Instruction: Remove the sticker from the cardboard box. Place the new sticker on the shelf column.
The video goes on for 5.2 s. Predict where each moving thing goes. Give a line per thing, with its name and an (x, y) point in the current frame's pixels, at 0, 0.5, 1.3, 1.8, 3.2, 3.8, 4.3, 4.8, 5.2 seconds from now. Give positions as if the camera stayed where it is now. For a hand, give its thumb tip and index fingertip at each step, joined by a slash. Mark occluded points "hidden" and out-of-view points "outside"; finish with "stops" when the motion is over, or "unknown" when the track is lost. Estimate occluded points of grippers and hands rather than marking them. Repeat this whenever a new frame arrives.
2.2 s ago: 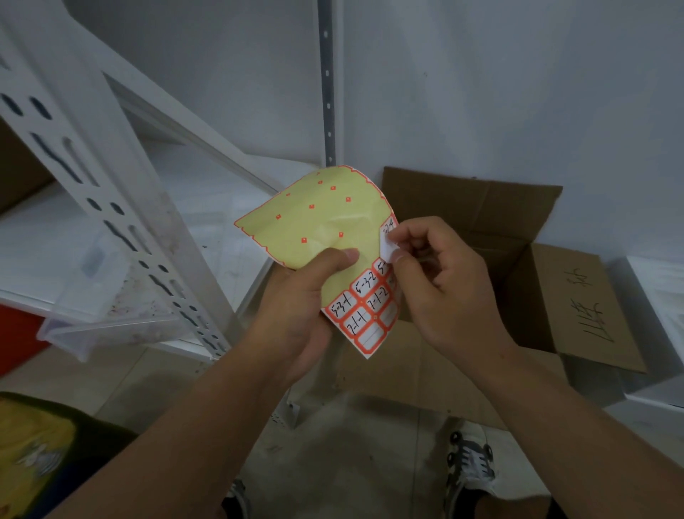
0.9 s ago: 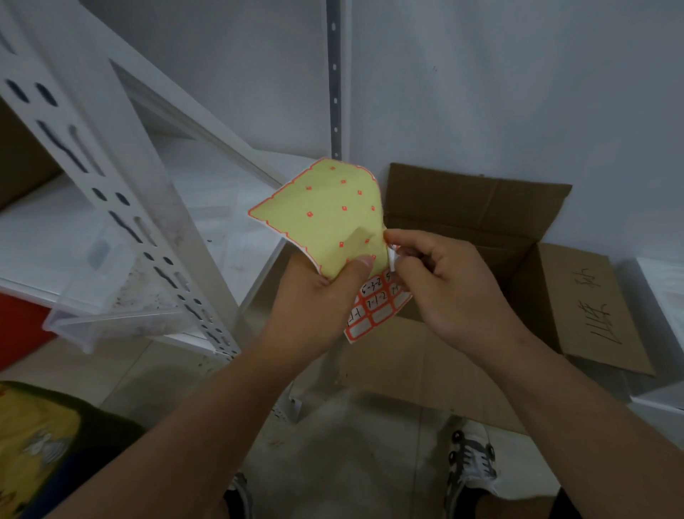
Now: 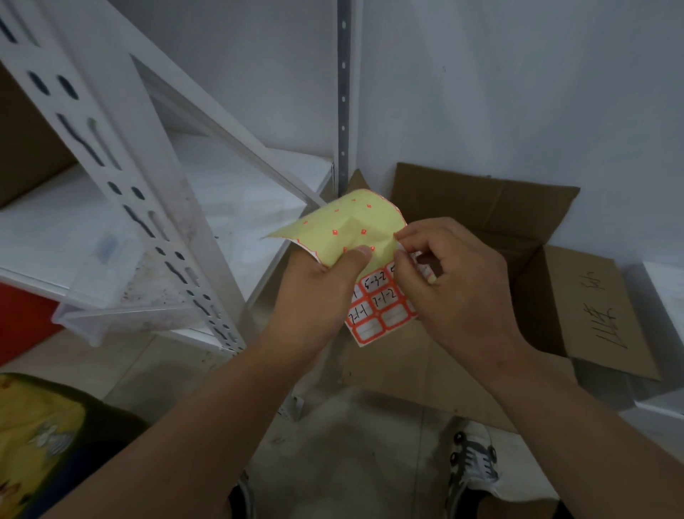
yellow label sheet: (358, 244) (358, 250) (406, 328) (413, 346) (393, 334) stops
small red-bordered white sticker: (401, 247) (423, 235) (489, 228) (503, 235) (362, 229) (345, 244) (325, 236) (283, 201) (212, 203)
left hand: (362, 240)/(357, 224) (357, 240)/(344, 233) (383, 316)/(378, 303) (389, 334)/(387, 312) (359, 236)/(368, 235) (349, 243)/(352, 242) (326, 239)/(334, 235) (196, 224)/(98, 193) (197, 222)/(106, 171)
right hand: (395, 247)/(399, 246) (417, 232)/(417, 237) (487, 227)/(481, 225) (503, 234)/(503, 231) (355, 245)/(367, 233) (356, 238)/(349, 244) (340, 237)/(329, 242) (291, 209)/(277, 211) (216, 208)/(208, 217)

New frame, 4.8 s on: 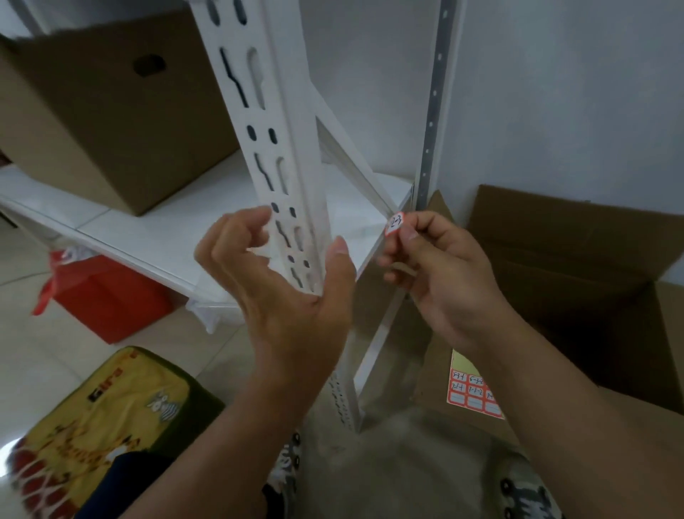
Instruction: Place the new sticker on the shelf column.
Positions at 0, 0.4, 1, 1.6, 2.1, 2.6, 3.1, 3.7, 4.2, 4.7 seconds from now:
small red-bordered white sticker: (394, 223) (338, 223) (326, 230) (325, 228) (325, 228) (325, 224) (318, 230) stops
left hand: (334, 240)/(270, 213) (327, 238)/(264, 194) (329, 236)/(262, 196) (328, 233)/(262, 198) (326, 226)/(262, 198) (328, 223)/(274, 196) (332, 217)/(234, 149) (335, 214)/(252, 158) (339, 207)/(259, 167) (341, 214)/(263, 159)
right hand: (401, 230)/(388, 231) (339, 227)/(335, 234) (334, 235)/(331, 241) (333, 236)/(330, 243) (332, 235)/(330, 242) (332, 231)/(328, 242) (342, 218)/(342, 237) (368, 224)/(351, 247) (369, 245)/(360, 264) (338, 247)/(334, 209)

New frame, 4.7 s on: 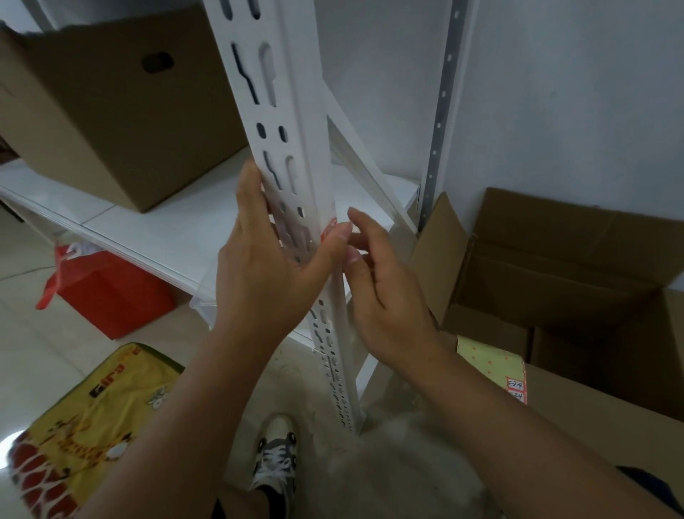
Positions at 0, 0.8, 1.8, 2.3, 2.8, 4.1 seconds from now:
left hand: (350, 215)/(272, 158) (339, 222)/(286, 184) (342, 213)/(284, 200) (343, 219)/(288, 189) (342, 219)/(286, 178) (296, 227)/(291, 201)
right hand: (346, 248)/(342, 209) (332, 274)/(333, 209) (356, 267)/(332, 233) (351, 268)/(336, 229) (351, 238)/(325, 241) (329, 230)/(313, 237)

